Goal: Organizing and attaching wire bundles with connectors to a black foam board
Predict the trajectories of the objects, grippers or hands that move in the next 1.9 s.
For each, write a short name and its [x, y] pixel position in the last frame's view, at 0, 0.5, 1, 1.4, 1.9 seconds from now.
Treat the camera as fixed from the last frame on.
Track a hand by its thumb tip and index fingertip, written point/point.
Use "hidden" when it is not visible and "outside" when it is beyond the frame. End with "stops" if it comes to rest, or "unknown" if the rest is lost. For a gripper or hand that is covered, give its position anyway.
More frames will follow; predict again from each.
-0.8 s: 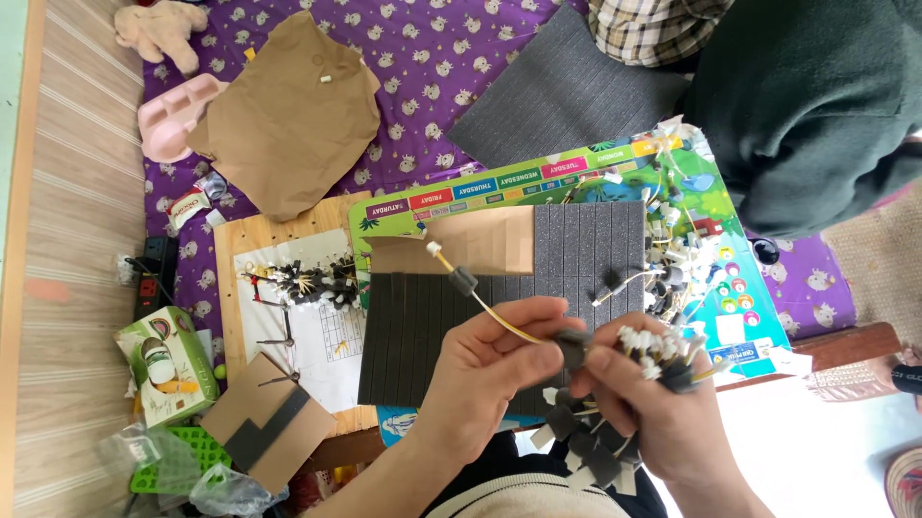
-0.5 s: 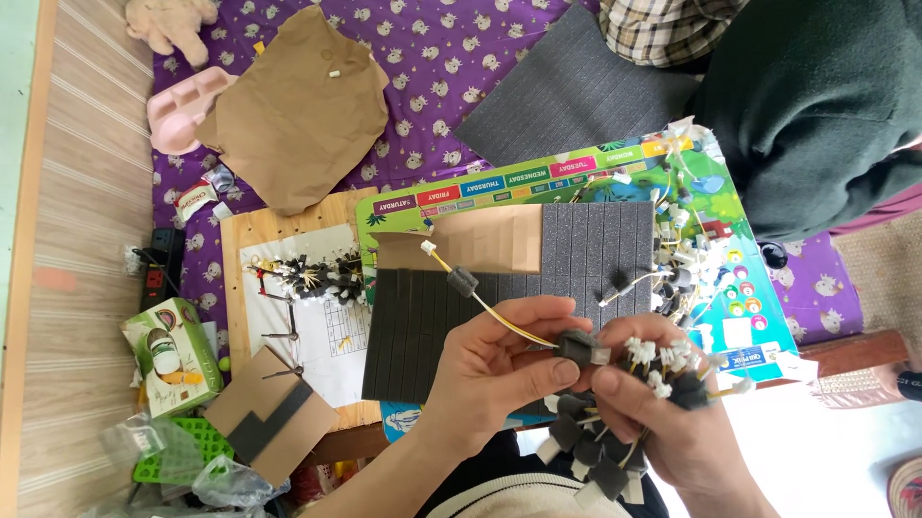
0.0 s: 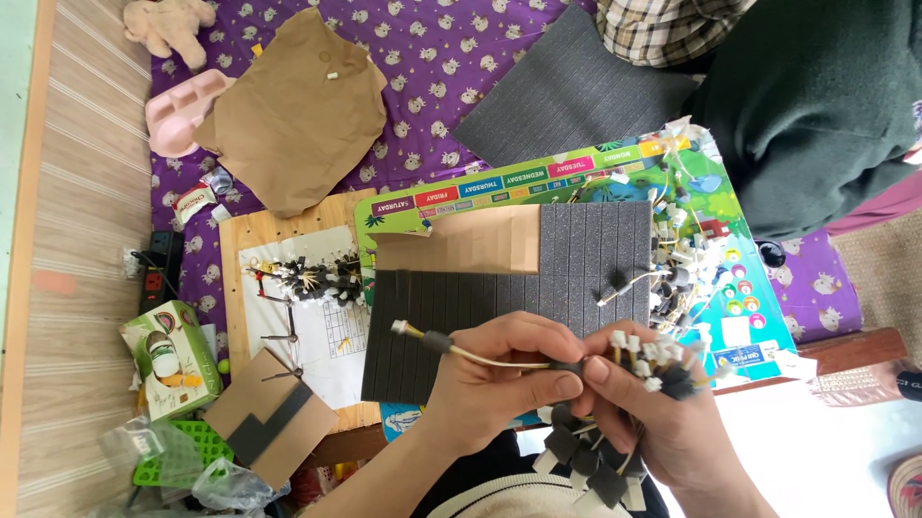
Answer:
bundle of wires with white connectors and foam wraps: [622, 413] [630, 394] [600, 370] [602, 364] [634, 382]
single yellow-white wire with connectors: [493, 363] [593, 384] hidden hidden hidden
narrow black foam strip: [546, 239] [546, 239] [546, 239] [553, 235] [529, 94]
left hand: [570, 391]/[569, 357] [591, 410]/[569, 448] [582, 297]/[535, 271] [562, 269]/[552, 272] [521, 133]/[524, 148]
right hand: [591, 364]/[583, 355] [618, 325]/[611, 333] [568, 329]/[571, 317] [574, 336]/[565, 308] [590, 348]/[581, 353]

